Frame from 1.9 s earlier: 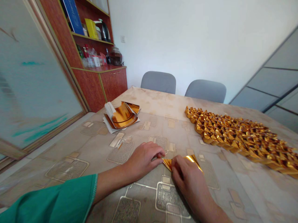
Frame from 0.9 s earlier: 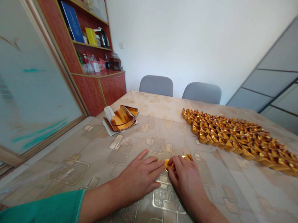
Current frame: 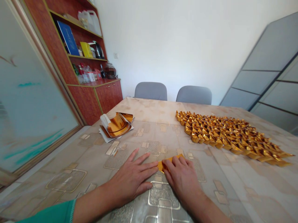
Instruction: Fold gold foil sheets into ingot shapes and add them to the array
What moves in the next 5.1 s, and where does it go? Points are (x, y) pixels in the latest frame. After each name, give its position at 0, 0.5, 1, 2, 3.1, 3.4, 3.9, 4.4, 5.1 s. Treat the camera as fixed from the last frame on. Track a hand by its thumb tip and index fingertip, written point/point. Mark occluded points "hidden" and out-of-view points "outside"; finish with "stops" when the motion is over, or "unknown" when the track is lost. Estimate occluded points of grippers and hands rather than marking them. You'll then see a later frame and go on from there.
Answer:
folded gold foil sheet: (169, 162) (164, 165) (162, 176) (153, 168) (156, 169) (156, 166) (154, 165) stops
left hand: (152, 187)/(161, 170) (156, 194)/(162, 172) (152, 166)/(157, 156) (151, 191)/(151, 189) (157, 182)/(158, 171) (152, 179)/(151, 182) (149, 190)/(148, 180) (140, 176)/(141, 180) (144, 191)/(148, 180)
right hand: (167, 169)/(164, 167) (166, 169)/(165, 165) (162, 169)/(164, 168) (160, 165)/(157, 164) (163, 169)/(157, 170) (160, 178)/(156, 173) (159, 175)/(157, 177) (155, 167)/(157, 174) (154, 168)/(157, 171)

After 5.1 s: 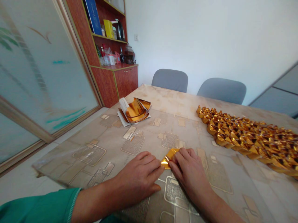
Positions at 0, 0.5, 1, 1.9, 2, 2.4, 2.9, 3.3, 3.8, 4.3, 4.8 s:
folded gold foil sheet: (169, 158) (168, 158) (168, 158) (171, 158) (172, 157) (173, 159) (174, 156) (170, 159) (172, 160) (186, 163) (186, 175)
left hand: (159, 183)/(163, 173) (158, 187)/(164, 172) (161, 185)/(163, 173) (168, 176)/(166, 173) (173, 169)/(164, 169) (170, 163)/(167, 158) (173, 165)/(170, 161) (163, 165)/(160, 161) (166, 164)/(164, 161) (177, 159)/(178, 164) (178, 185)/(181, 179)
right hand: (169, 162)/(173, 166) (170, 163)/(172, 165) (169, 161)/(173, 163) (178, 163)/(173, 165) (177, 163)/(174, 165) (180, 151)/(176, 152) (177, 161)/(178, 164) (176, 165)/(178, 164) (178, 152)/(174, 151) (193, 166)/(196, 175) (194, 187)/(190, 186)

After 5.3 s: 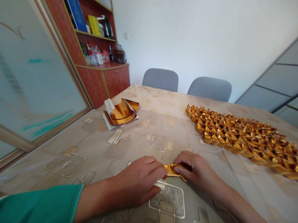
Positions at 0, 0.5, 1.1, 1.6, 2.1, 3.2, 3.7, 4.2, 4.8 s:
folded gold foil sheet: (171, 171) (169, 171) (169, 172) (169, 171) (171, 171) (168, 173) (177, 162) (178, 145) (175, 150)
left hand: (160, 189)/(167, 180) (163, 185)/(168, 180) (163, 185)/(165, 184) (157, 194)/(169, 180) (157, 209)/(170, 182) (165, 171)/(165, 169) (172, 160)/(168, 166) (172, 144)/(169, 149) (176, 151)/(171, 152)
right hand: (173, 168)/(175, 173) (173, 168)/(176, 172) (173, 168)/(177, 169) (172, 169)/(175, 171) (170, 172)/(173, 170) (176, 167)/(174, 170) (183, 158)/(184, 161) (203, 148)/(187, 144) (179, 150)/(177, 154)

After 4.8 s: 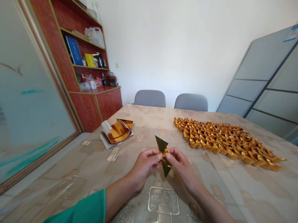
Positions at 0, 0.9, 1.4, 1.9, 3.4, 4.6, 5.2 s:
folded gold foil sheet: (164, 155) (159, 153) (162, 161) (162, 159) (160, 153) stops
left hand: (165, 156)/(162, 158) (158, 147)/(156, 151) (163, 157)/(161, 159) (163, 157)/(162, 159) (162, 155)/(158, 154) stops
right hand: (166, 154)/(167, 159) (166, 155)/(168, 165) (164, 169)/(159, 168) (166, 168)/(161, 162) (162, 165)/(162, 167) (165, 157)/(168, 161) (165, 159)/(165, 159)

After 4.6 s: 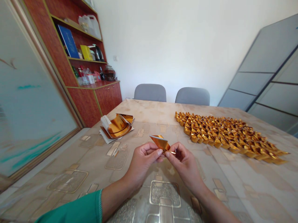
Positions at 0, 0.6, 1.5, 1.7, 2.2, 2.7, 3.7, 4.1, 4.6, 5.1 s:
right hand: (166, 152)/(170, 156) (166, 154)/(166, 154) (168, 155)/(167, 151) (167, 155)/(168, 155) (167, 156)/(168, 158) (165, 155)/(168, 158) (164, 156)/(172, 153) (163, 157)/(169, 161) (165, 154)/(170, 161) (164, 153)/(165, 162)

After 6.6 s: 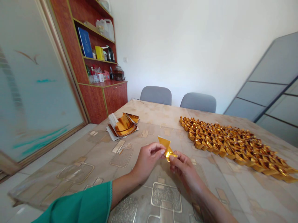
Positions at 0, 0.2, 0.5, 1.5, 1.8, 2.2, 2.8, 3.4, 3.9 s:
folded gold foil sheet: (167, 151) (168, 149) (168, 152) (171, 157) (170, 159) (167, 151) (169, 155) (169, 150) (166, 149)
left hand: (165, 151)/(166, 151) (165, 155)/(170, 153) (165, 152)/(168, 153) (168, 157)/(168, 162) (168, 157)/(167, 159) (165, 148)/(160, 148) (167, 154)/(162, 152) (169, 154)/(161, 152) (165, 150)/(159, 148)
right hand: (170, 156)/(174, 165) (172, 154)/(174, 162) (175, 151)/(175, 161) (175, 152)/(176, 154) (176, 152)/(175, 154) (173, 155)/(171, 145) (173, 163)/(169, 162) (176, 159)/(175, 155) (180, 160)/(172, 152)

